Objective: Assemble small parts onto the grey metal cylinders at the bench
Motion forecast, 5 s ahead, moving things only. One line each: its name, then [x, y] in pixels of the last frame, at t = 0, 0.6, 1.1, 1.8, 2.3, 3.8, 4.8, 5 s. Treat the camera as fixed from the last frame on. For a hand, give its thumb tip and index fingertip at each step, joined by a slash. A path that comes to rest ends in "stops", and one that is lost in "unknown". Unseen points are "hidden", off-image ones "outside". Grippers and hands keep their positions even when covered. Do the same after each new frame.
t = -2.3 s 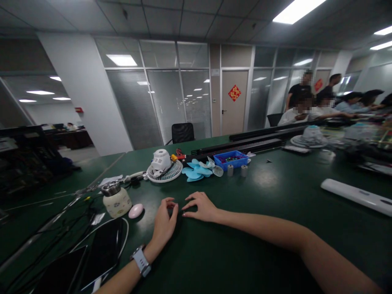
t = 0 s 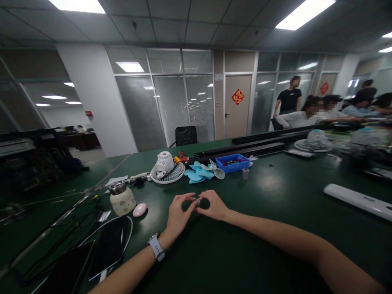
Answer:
grey metal cylinder: [199, 202] [196, 205] [229, 173] stops
grey metal cylinder: [246, 174] [246, 174] [246, 174] [246, 174] hidden [209, 194] [195, 203] [195, 204]
left hand: [195, 202]/[194, 195] [186, 212]/[181, 202] [182, 207]/[179, 202] [178, 206]/[174, 206] [178, 206]/[176, 204] [185, 209]/[186, 200] [187, 209]/[191, 199] [186, 216]/[191, 209]
right hand: [196, 210]/[199, 203] [194, 211]/[194, 199] [227, 174]/[229, 170] [195, 205]/[192, 198] [220, 170]/[219, 170] [206, 199]/[205, 188] [192, 214]/[190, 198] [191, 214]/[190, 199]

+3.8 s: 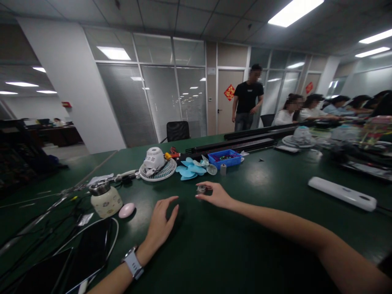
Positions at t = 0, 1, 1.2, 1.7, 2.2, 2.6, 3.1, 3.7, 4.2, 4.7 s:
grey metal cylinder: [224, 170] [224, 170] [224, 170] [224, 170] [224, 170] [224, 170] [224, 170] [224, 170] [223, 170] [198, 195]
grey metal cylinder: [201, 191] [187, 201] [186, 201] [234, 165] [236, 171] stops
left hand: [176, 208]/[177, 198] [178, 207]/[183, 197] [178, 214]/[183, 206] [178, 214]/[183, 207] [179, 213]/[183, 206] [169, 206]/[169, 200] [169, 208]/[170, 202] [170, 209]/[171, 203] [170, 209]/[171, 204] [175, 207]/[175, 201]
right hand: [199, 196]/[197, 185] [183, 212]/[182, 195] [183, 212]/[182, 196] [229, 168]/[231, 163] [228, 171]/[233, 160] [180, 210]/[177, 202] [219, 166]/[218, 166] [236, 165]/[236, 165] [220, 169]/[223, 163] [196, 197]/[195, 180]

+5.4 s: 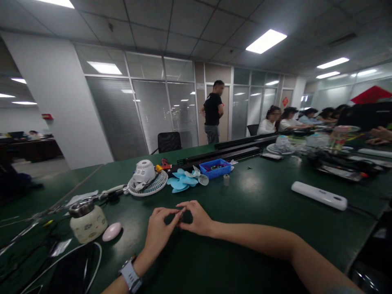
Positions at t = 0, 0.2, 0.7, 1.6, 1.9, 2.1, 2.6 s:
grey metal cylinder: [181, 215] [179, 215] [189, 206] [212, 185] [216, 181] stops
left hand: [180, 213]/[180, 211] [176, 213]/[175, 209] [172, 231]/[171, 226] [158, 228]/[161, 221] stops
right hand: [179, 227]/[177, 207] [178, 228]/[177, 207] [188, 207]/[187, 198] [197, 198]/[195, 191] [172, 237]/[171, 230] [182, 216]/[181, 213] [217, 175]/[219, 174]

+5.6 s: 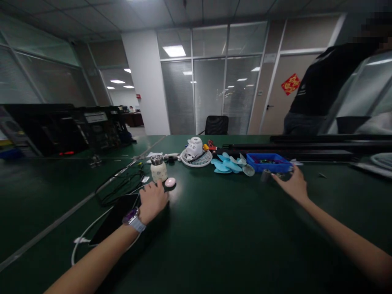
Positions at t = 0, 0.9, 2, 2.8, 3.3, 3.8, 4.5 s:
smartphone with white charging cable: [149, 202] [150, 199] [159, 193] [159, 194] [148, 200] stops
left hand: [168, 192]/[160, 186] [157, 207]/[147, 192] [168, 209]/[148, 188] [169, 211]/[148, 190] [160, 209]/[139, 193] unknown
right hand: [275, 173]/[290, 163] [161, 191]/[163, 194] [157, 196]/[157, 188] [165, 186]/[158, 189] [202, 198]/[198, 185] [285, 197]/[290, 184] [271, 178]/[280, 173]

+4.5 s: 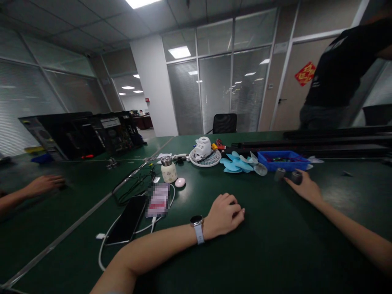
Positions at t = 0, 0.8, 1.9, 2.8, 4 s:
grey metal cylinder: [296, 177] [243, 190] [243, 193] [299, 175] [298, 178]
left hand: [245, 213]/[240, 216] [238, 193]/[240, 186] [233, 199]/[229, 188] [221, 189]/[220, 187] [221, 189]/[220, 187]
right hand: [286, 176]/[296, 170] [240, 198]/[238, 188] [238, 201]/[238, 188] [291, 177]/[301, 170] [302, 166]/[299, 156]

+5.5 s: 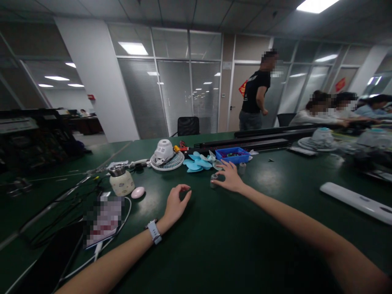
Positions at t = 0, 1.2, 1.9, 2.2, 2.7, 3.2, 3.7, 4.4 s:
grey metal cylinder: [214, 180] [206, 188] [233, 168] stops
left hand: [190, 192]/[189, 189] [193, 202]/[190, 191] [179, 193]/[180, 206] [180, 193]/[180, 205] [181, 190]/[182, 200] [181, 190]/[181, 192] stops
right hand: [213, 182]/[216, 177] [205, 187]/[208, 182] [227, 166]/[233, 160] [192, 202]/[191, 196] [223, 160]/[224, 161] [233, 159]/[234, 160] [235, 158]/[236, 160] [233, 172]/[238, 170]

